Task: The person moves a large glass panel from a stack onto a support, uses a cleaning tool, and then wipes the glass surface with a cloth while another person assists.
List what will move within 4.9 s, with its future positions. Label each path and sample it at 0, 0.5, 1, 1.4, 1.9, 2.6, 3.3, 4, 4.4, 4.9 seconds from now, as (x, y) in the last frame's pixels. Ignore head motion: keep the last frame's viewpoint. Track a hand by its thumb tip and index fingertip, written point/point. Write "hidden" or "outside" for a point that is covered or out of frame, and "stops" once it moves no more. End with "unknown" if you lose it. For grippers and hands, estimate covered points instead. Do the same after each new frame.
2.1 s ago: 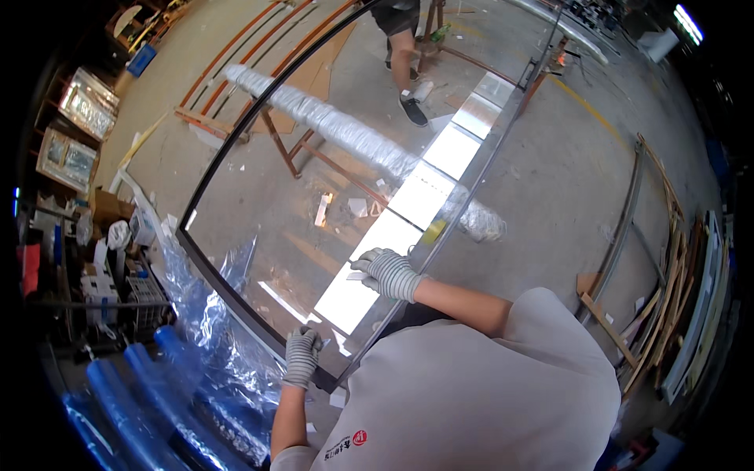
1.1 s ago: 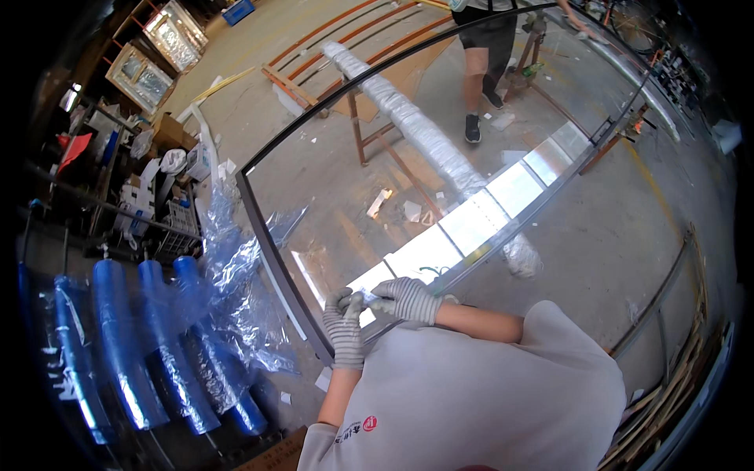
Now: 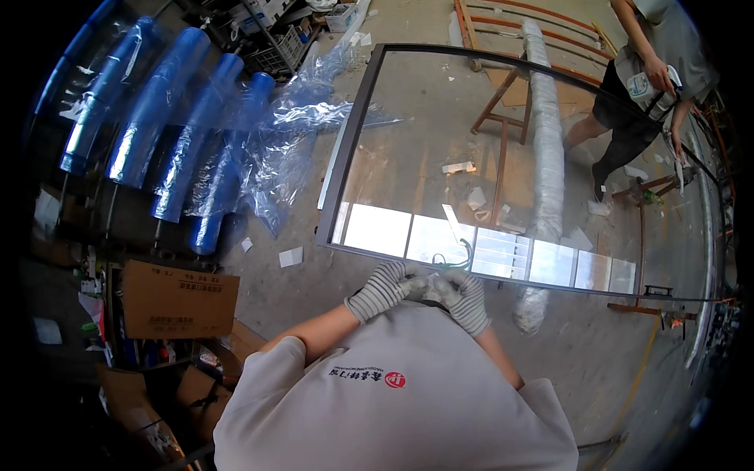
metal scraper blade with green strap: (452, 220) (452, 220) (464, 220) (418, 225) (346, 244) (337, 235) (340, 238) (370, 244) (386, 244) (397, 247)
small white paper scrap: (422, 280) (409, 293) hidden hidden hidden hidden hidden hidden hidden hidden
left hand: (423, 284)/(423, 279) (399, 295)/(402, 284) (322, 280)/(316, 254) (392, 276)/(394, 257) (348, 280)/(352, 277) (340, 281)/(342, 277) (343, 280)/(346, 276) (340, 275)/(343, 274) (323, 256)/(332, 239) (368, 260)/(378, 264)
right hand: (436, 281)/(437, 282) (408, 288)/(411, 283) (474, 235)/(485, 222) (436, 235)/(432, 226) (356, 249)/(347, 246) (347, 234)/(346, 233) (348, 239)/(347, 236) (386, 253)/(377, 250) (398, 252)/(387, 251) (410, 257)/(404, 250)

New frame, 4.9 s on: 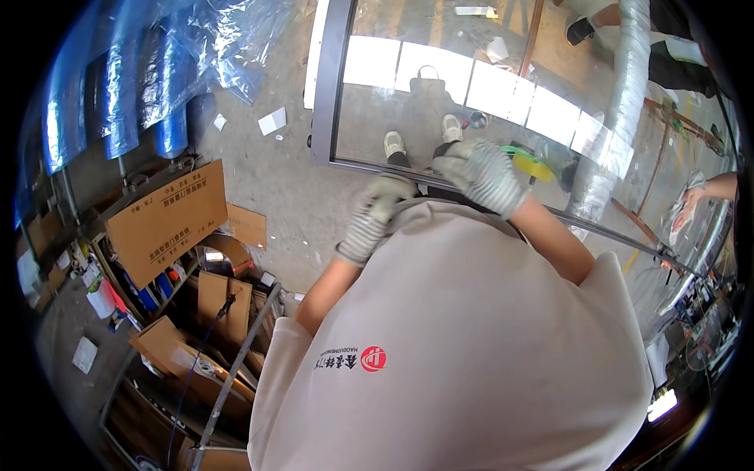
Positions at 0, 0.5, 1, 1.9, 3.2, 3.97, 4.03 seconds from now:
metal scraper blade with green strap: (436, 168) (418, 165) (416, 122) (443, 173) (466, 160) (355, 141) (350, 144)
left hand: (397, 193)/(409, 193) (325, 178)/(330, 163) (372, 131)/(379, 109) (357, 154)/(348, 141) (413, 211)/(409, 202) (334, 223)/(334, 216) (332, 218)/(332, 211)
right hand: (449, 173)/(441, 164) (427, 169)/(416, 160) (411, 126)/(410, 116) (427, 182)/(435, 171) (477, 164)/(475, 150) (370, 142)/(359, 137) (366, 141)/(355, 137)

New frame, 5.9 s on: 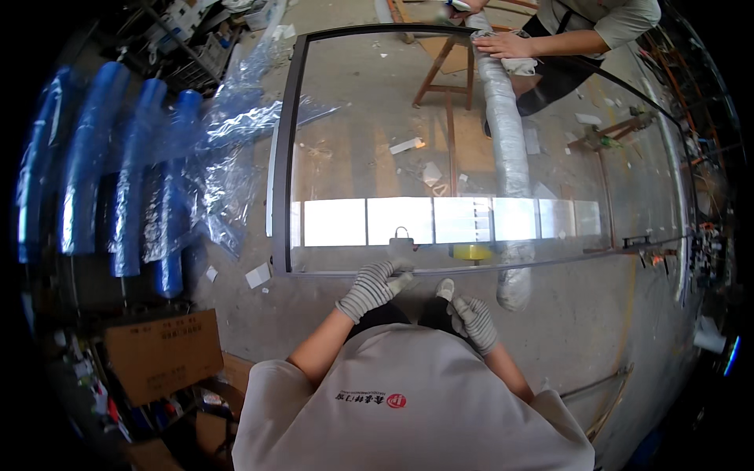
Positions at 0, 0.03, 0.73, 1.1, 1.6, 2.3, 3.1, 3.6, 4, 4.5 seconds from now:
metal scraper blade with green strap: (452, 306) (458, 307) (462, 244) (360, 231) (325, 210) (315, 191) (317, 69) (320, 52) (321, 55) (328, 55)
left hand: (411, 278)/(412, 268) (416, 276)/(418, 267) (408, 294)/(405, 287) (287, 303)/(293, 299) (227, 260)/(232, 256) (239, 174)/(246, 175) (285, 64)/(289, 71) stops
right hand: (458, 299)/(451, 315) (464, 299)/(458, 313) (474, 248)/(470, 252) (362, 235)/(360, 239) (319, 214)/(319, 213) (317, 184)/(321, 192) (315, 68)/(323, 77) (318, 51)/(325, 59) (319, 54)/(324, 65) (320, 54)/(326, 66)

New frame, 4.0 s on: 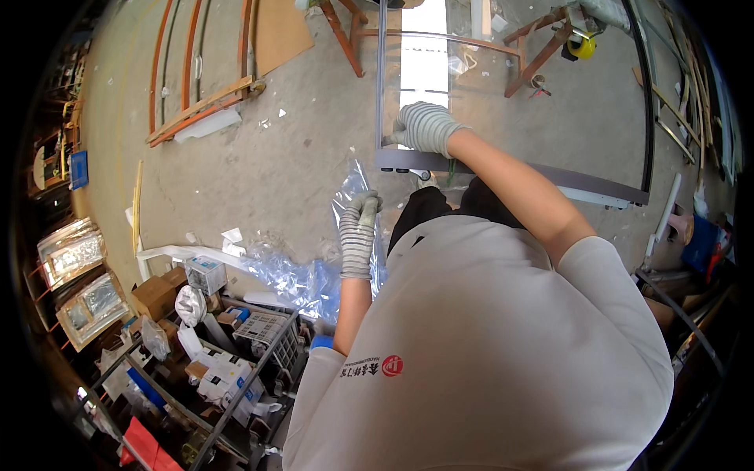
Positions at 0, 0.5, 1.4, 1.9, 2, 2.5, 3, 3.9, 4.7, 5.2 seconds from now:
metal scraper blade with green strap: (391, 138) (390, 128) (394, 125) (452, 129) (483, 146) (570, 234) (618, 207) (663, 177) (673, 96) (659, 30)
left hand: (372, 199)/(375, 194) (382, 203)/(383, 198) (378, 201)/(379, 195) (426, 168)/(426, 145) (445, 171)/(447, 149) (550, 193)/(560, 164) (618, 237)/(625, 221) (638, 120)/(630, 92) (587, 54)/(577, 43) outside
right hand: (397, 138)/(409, 135) (391, 139)/(405, 133) (398, 137)/(407, 134) (457, 139)/(461, 134) (486, 157)/(486, 148) (574, 242)/(569, 235) (616, 270)/(611, 273) (666, 175)/(661, 181) (675, 97)/(672, 98) (662, 33)/(658, 34)

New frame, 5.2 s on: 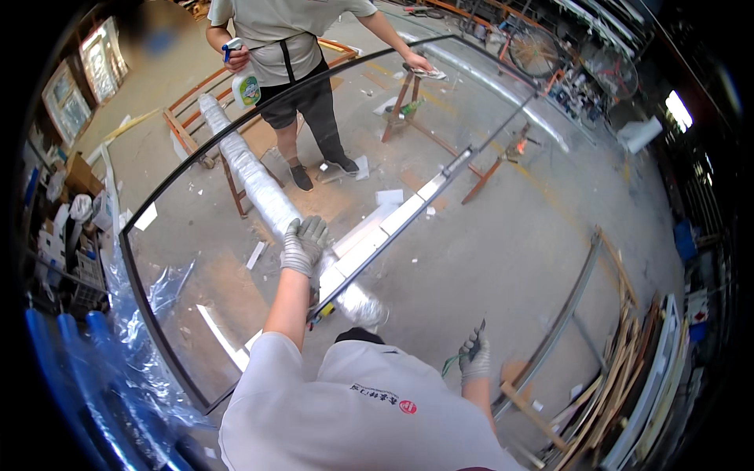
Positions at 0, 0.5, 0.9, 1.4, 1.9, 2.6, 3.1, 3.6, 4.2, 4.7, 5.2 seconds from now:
metal scraper blade with green strap: (482, 327) (466, 280) (497, 231) (525, 206) (529, 166) (539, 119) (535, 124) (537, 123) (536, 121) (534, 123) (530, 124)
left hand: (298, 222)/(312, 218) (326, 208)/(337, 207) (337, 210)/(344, 211) (422, 150)/(426, 161) (412, 100)/(416, 108) (497, 113)/(490, 124) (509, 117)/(504, 119) (486, 131)/(485, 135) (483, 130)/(479, 136) (517, 124)/(510, 121) (524, 124)/(518, 118)
right hand: (482, 332)/(477, 332) (468, 280)/(463, 281) (497, 233)/(494, 236) (526, 207)/(523, 209) (531, 164)/(527, 170) (540, 120)/(537, 123) (535, 123)/(535, 128) (535, 123)/(539, 124) (536, 120)/(539, 123) (534, 122)/(536, 127) (532, 124)/(531, 127)

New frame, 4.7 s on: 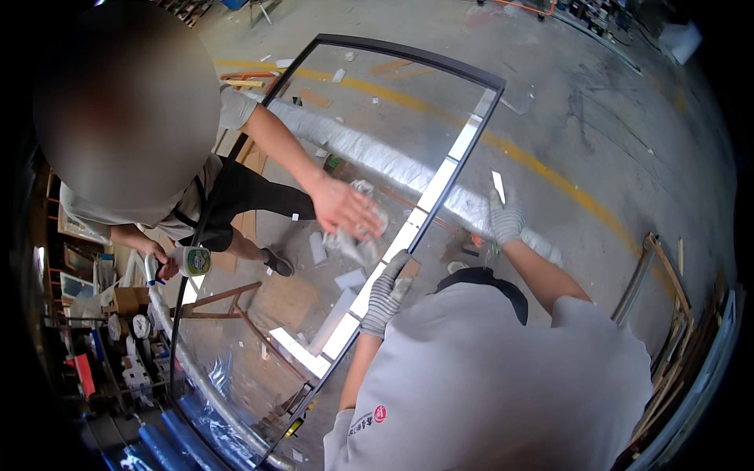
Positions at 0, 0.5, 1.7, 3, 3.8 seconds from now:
metal scraper blade with green strap: (498, 187) (482, 204) (569, 256) (549, 39) outside
left hand: (411, 278)/(408, 258) (441, 251)/(432, 232) (378, 290)/(375, 293) (399, 57)/(371, 56) (388, 61)/(364, 61)
right hand: (494, 192)/(505, 190) (482, 212)/(485, 209) (572, 264)/(571, 265) (547, 42)/(550, 46) outside/(406, 1)

